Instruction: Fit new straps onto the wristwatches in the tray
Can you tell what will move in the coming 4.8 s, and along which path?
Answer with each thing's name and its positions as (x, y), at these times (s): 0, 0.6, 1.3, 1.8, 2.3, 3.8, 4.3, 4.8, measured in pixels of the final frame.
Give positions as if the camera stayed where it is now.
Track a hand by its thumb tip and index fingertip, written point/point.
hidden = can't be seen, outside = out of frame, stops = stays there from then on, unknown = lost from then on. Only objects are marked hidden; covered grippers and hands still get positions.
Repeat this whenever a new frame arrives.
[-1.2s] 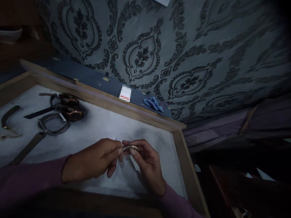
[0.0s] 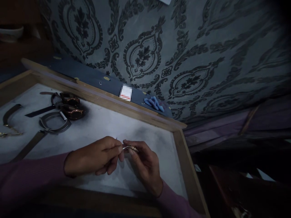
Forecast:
left hand: (125, 146)/(123, 159) (125, 147)/(115, 157) (125, 149)/(119, 160) (126, 151)/(121, 162) (125, 151)/(119, 161) (105, 133)/(106, 137) (128, 150)/(126, 151) (128, 146)/(128, 149)

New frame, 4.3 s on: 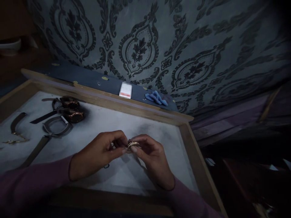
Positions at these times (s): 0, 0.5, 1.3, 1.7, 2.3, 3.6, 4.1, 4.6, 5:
gold watch case: (133, 145) (132, 145) (130, 141) (130, 140) (129, 143) (126, 145) (126, 147) (129, 144) (128, 145)
left hand: (129, 149)/(127, 150) (128, 145)/(128, 148) (130, 141)/(126, 138) (130, 141)/(124, 136) (129, 145)/(123, 146) (126, 146)/(121, 148) (127, 149)/(120, 149) (126, 144)/(121, 148) (129, 148)/(123, 150)
right hand: (130, 147)/(131, 143) (128, 147)/(131, 146) (131, 143)/(128, 140) (132, 144)/(127, 142) (133, 148)/(122, 148) (128, 149)/(122, 142) (128, 151)/(120, 143) (129, 145)/(126, 140) (127, 141)/(126, 145)

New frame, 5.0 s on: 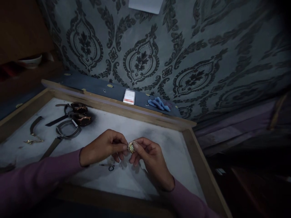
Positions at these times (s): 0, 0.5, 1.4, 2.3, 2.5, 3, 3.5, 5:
dark strap with gold clasp: (35, 124) (35, 124) (35, 124) (35, 124) (35, 124) (35, 124) (35, 124) (32, 132)
olive-brown watch strap: (51, 148) (51, 148) (51, 148) (51, 148) (44, 153) (40, 144) (112, 139) (6, 174)
left hand: (133, 150)/(127, 152) (130, 152)/(125, 155) (131, 144)/(126, 147) (44, 123)/(49, 125) (54, 137)/(51, 138) (61, 144)/(51, 145) (122, 132)/(115, 142) (40, 124)/(31, 125)
right hand: (131, 143)/(130, 147) (129, 146)/(129, 151) (132, 141)/(131, 145) (127, 143)/(127, 142) unknown

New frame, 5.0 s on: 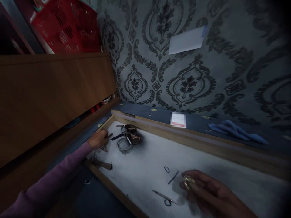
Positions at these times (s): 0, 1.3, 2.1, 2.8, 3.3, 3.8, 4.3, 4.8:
gold watch case: (189, 182) (196, 193) (197, 197) (194, 193) (195, 196) (197, 197) (193, 197) (192, 194)
dark strap with gold clasp: (105, 143) (170, 172) (174, 177) (178, 176) (177, 177) (173, 173) stops
left hand: (109, 139)/(106, 138) (166, 169)/(169, 174) (187, 187)/(178, 187) (186, 182)/(183, 183) (184, 184)/(185, 185) (184, 185)/(180, 182) (183, 188)/(180, 187) (185, 187)/(180, 184)
right hand: (184, 178)/(180, 175) (197, 196)/(190, 188) (197, 200)/(188, 190) (193, 193)/(187, 185) (195, 197)/(188, 188) (196, 197)/(190, 188) (192, 198)/(186, 190) (190, 195)/(186, 187)

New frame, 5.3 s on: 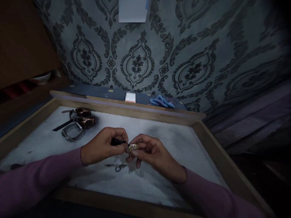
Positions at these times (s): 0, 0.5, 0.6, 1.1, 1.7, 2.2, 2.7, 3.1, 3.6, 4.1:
dark strap with gold clasp: (118, 142) (118, 142) (118, 143) (118, 142) (119, 143) (119, 147) (119, 146) (119, 148) (122, 147) (123, 145)
left hand: (126, 149)/(125, 148) (127, 148)/(125, 148) (125, 149)/(124, 150) (125, 147)/(124, 148) (124, 146)/(124, 149) (124, 146)/(124, 150) (124, 146)/(125, 150) (125, 147)/(125, 151) (128, 148)/(130, 148) (125, 148)/(131, 146)
right hand: (130, 152)/(130, 147) (130, 152)/(131, 147) (130, 151)/(131, 146) (130, 151)/(131, 147) (130, 151)/(131, 147) (130, 153)/(128, 148) (131, 152)/(129, 145) (131, 153)/(131, 151) (135, 151)/(129, 147) (136, 150)/(131, 147)

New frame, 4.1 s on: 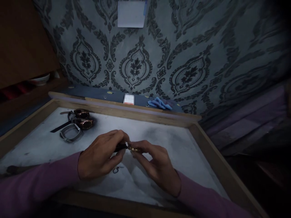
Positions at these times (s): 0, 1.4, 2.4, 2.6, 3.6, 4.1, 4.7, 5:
gold watch case: (134, 149) (136, 150) (135, 150) (135, 150) (134, 151) (132, 155) (130, 150) (130, 151)
dark strap with gold clasp: (121, 147) (116, 140) (120, 141) (121, 141) (123, 157) (124, 158) (121, 159) (121, 159)
left hand: (122, 149)/(128, 147) (126, 151)/(132, 158) (127, 159)/(128, 164) (128, 158)/(128, 165) (128, 145)/(130, 151) (129, 148)/(124, 157) (124, 148)/(123, 153) (125, 150)/(122, 154)
right hand: (134, 151)/(128, 148) (133, 153)/(129, 152) (133, 152)/(129, 147) (134, 152)/(130, 147) (130, 153)/(128, 154) (128, 158)/(132, 157) (126, 151)/(130, 153) (127, 154)/(128, 155)

